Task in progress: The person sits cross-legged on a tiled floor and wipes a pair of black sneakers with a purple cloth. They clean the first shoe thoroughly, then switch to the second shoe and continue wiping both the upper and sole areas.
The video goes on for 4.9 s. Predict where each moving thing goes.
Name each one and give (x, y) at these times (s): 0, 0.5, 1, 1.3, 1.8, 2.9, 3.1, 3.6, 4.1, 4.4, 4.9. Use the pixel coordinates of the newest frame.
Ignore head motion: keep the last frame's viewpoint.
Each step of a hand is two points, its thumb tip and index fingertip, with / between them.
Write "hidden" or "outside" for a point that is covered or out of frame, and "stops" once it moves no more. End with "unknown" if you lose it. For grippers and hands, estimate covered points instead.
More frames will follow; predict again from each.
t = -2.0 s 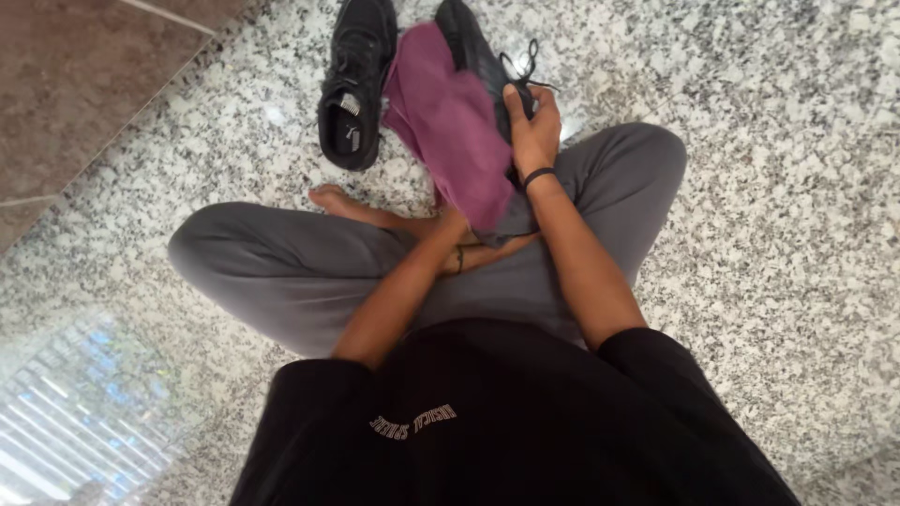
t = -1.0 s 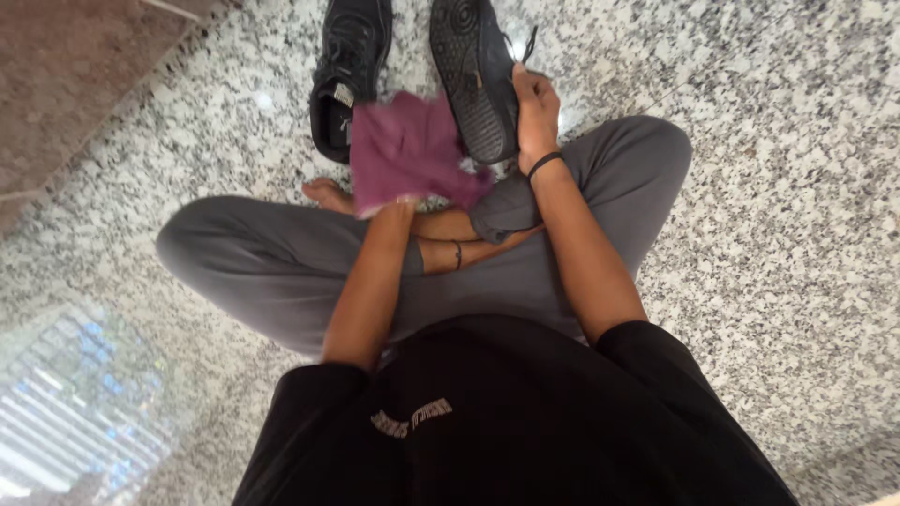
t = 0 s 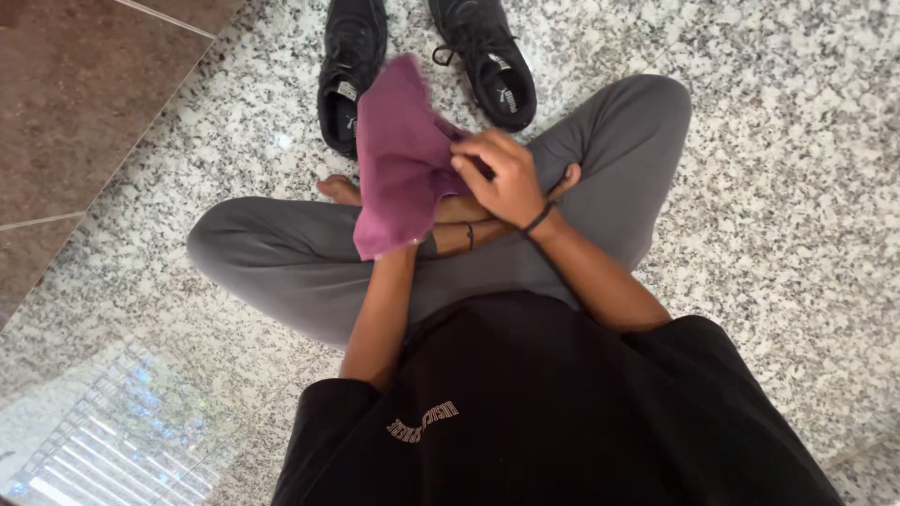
purple cloth: (401, 155) (532, 201) (545, 149) (542, 150) (529, 155) (562, 135) (556, 135) (518, 147) (512, 145) (520, 131) (562, 96)
black sneaker: (484, 53) (484, 53) (485, 22) (488, 40) (490, 44) (470, 42) (465, 45) (468, 35) (476, 42) (468, 37) (455, 36)
left hand: (409, 155)/(407, 140) (423, 222)/(426, 208) (503, 58)/(503, 52) (492, 74)/(481, 72) (490, 107)/(479, 109) (440, 75)/(473, 61) (434, 84)/(474, 76) (434, 75)/(476, 69) (432, 81)/(466, 92) (425, 73)/(464, 84) (414, 95)/(426, 88)
right hand: (459, 159)/(461, 143) (573, 183)/(568, 132) (526, 85)/(551, 27) (516, 80)/(542, 33) (508, 88)/(516, 54) (470, 108)/(467, 86) (470, 103)/(463, 86) (474, 86)/(463, 73) (487, 101)/(486, 90) (491, 95)/(486, 81) (623, 28)/(621, 7)

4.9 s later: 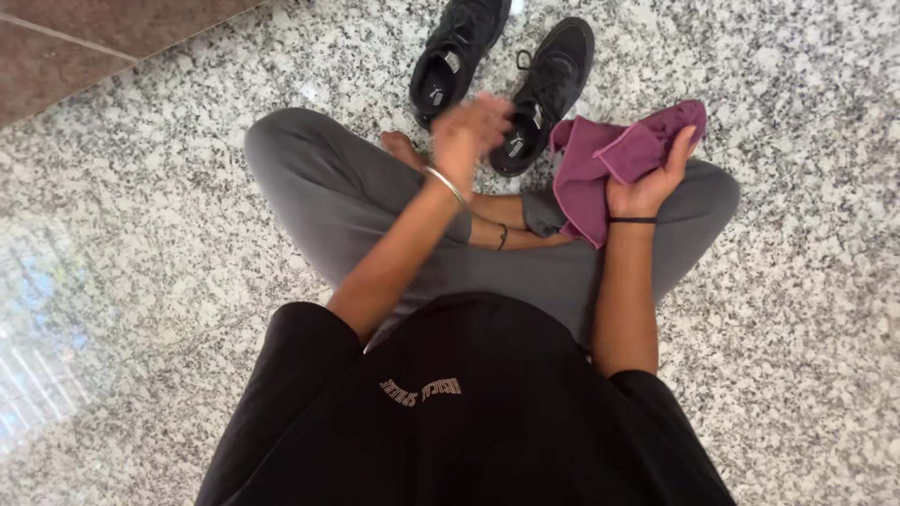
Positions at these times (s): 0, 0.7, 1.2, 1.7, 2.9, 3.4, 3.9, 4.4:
purple cloth: (607, 163) (542, 150) (525, 137) (517, 138) (491, 127) (504, 133) (507, 137) (494, 188)
black sneaker: (457, 56) (467, 42) (457, 35) (463, 37) (467, 42) (479, 45) (477, 48) (478, 57)
left hand: (485, 100)/(496, 100) (425, 67)/(431, 80) (422, 65)/(424, 76) (424, 65)/(425, 71) (423, 66)/(424, 70) (429, 67)/(431, 72) (429, 68)/(432, 75) (440, 65)/(435, 64)
right hand: (684, 131)/(689, 114) (473, 101)/(453, 71) (448, 88)/(427, 61) (440, 82)/(424, 59) (445, 108)/(444, 84) (446, 98)/(441, 77) (457, 102)/(448, 79) (480, 174)/(473, 156)

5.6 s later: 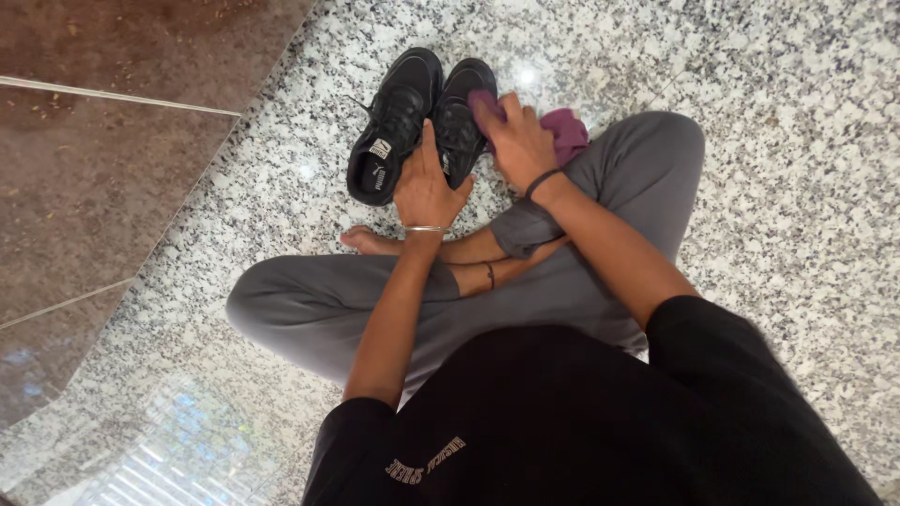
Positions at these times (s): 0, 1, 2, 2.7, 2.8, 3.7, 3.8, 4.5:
purple cloth: (551, 132) (500, 106) (534, 111) (531, 108) (549, 106) (543, 115) (535, 132) (539, 148)
black sneaker: (461, 119) (447, 156) (472, 117) (470, 108) (466, 130) (482, 123) (487, 123) (476, 154)
left hand: (471, 180)/(426, 119) (471, 187)/(474, 155) (465, 187)/(461, 138) (467, 176)/(423, 104) (467, 177)/(424, 106) (472, 188)/(439, 128) (472, 187)/(439, 125) (459, 217)/(425, 141)
right hand: (501, 134)/(475, 97) (494, 121)/(474, 104) (484, 128)/(476, 122) (467, 128)/(462, 114) (477, 83)/(491, 90) (476, 124)/(485, 117) (482, 140)/(468, 120) (501, 155)/(481, 122)

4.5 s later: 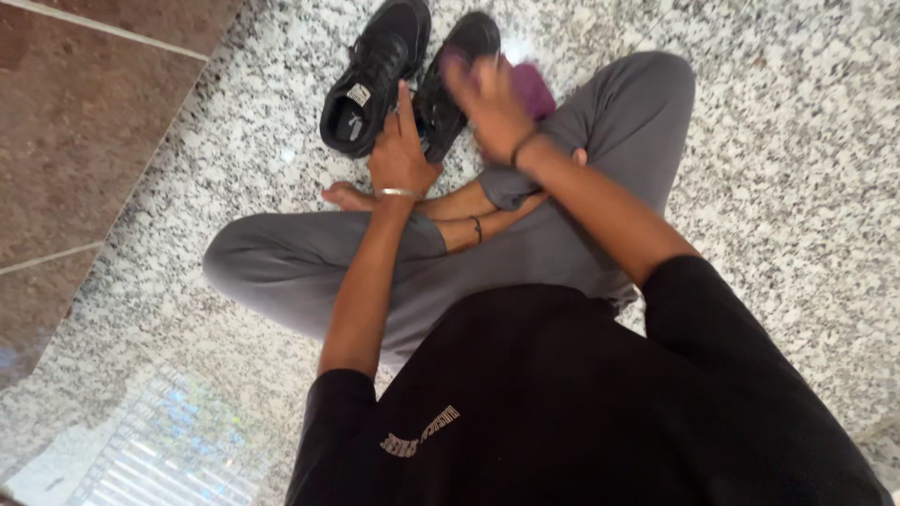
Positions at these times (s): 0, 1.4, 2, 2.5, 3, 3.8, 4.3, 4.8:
purple cloth: (520, 89) (513, 77) (516, 81) (490, 21) outside (495, 32) (510, 58) (525, 84)
black sneaker: (453, 87) (451, 60) (457, 50) (453, 44) (446, 53) (426, 48) (442, 53) (466, 46)
left hand: (442, 168)/(400, 85) (457, 163)/(393, 71) (455, 159)/(439, 129) (456, 140)/(435, 115) (468, 142)/(435, 131) (460, 139)/(445, 121) (459, 149)/(450, 120) (459, 134)/(460, 108)
right hand: (482, 100)/(459, 62) (459, 105)/(450, 98) (453, 146)/(442, 124) (501, 45)/(501, 35) outside (444, 35)/outside unknown

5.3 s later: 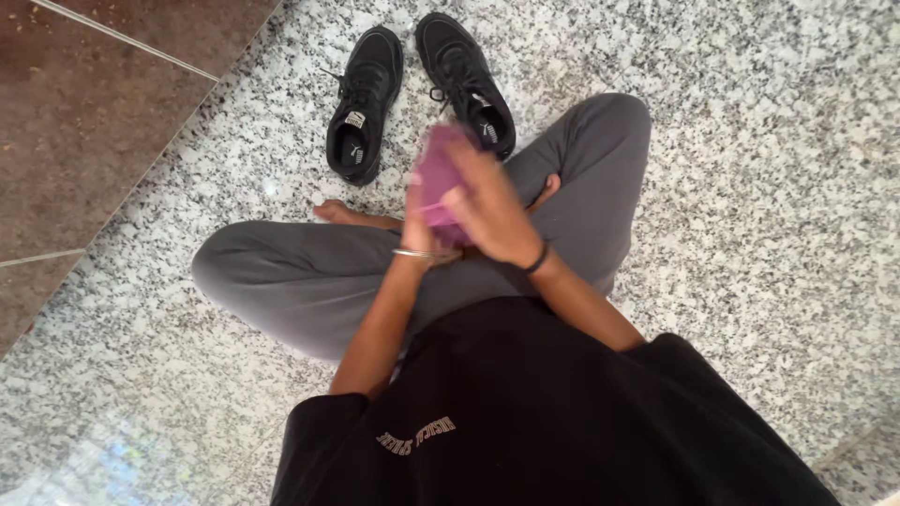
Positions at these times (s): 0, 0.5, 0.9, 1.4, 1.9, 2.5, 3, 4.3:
purple cloth: (442, 183) (359, 163) (404, 162) (433, 32) (472, 72) (483, 18) (484, 33) hidden
black sneaker: (465, 84) (465, 84) (483, 65) (501, 82) (494, 43) (517, 63) (504, 71) (507, 70)
left hand: (423, 179)/(445, 172) (339, 171)/(360, 144) (408, 163)/(412, 147) (459, 40)/(436, 31) (495, 122)/(477, 98) (501, 70)/(496, 28) outside unknown
right hand: (455, 192)/(456, 142) (495, 158)/(508, 136) (485, 118)/(495, 101) (492, 119)/(487, 101) (501, 110)/(494, 92) (505, 88)/(501, 73) (498, 95)/(502, 83) (501, 83)/(494, 72)

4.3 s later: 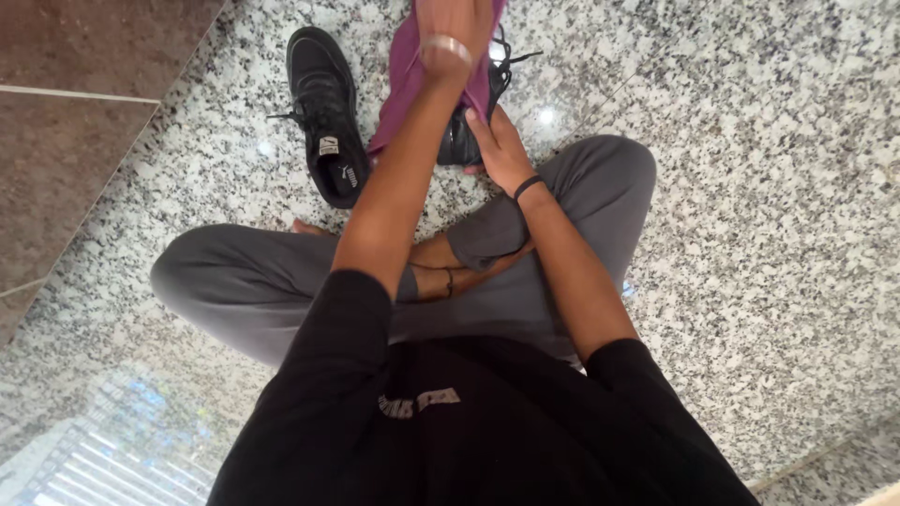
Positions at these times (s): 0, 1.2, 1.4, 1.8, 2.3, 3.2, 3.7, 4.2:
purple cloth: hidden (489, 142) (459, 173) (424, 179) (483, 227) (452, 110) (435, 46) (452, 151)
black sneaker: (474, 105) (488, 53) (494, 64) (504, 97) (464, 92) (430, 111) (430, 98) (444, 78)
right hand: (471, 115)/(467, 101) (520, 85)/(509, 102) (499, 102)/(508, 109) (443, 196)/(453, 175) (516, 211)/(519, 210) unknown

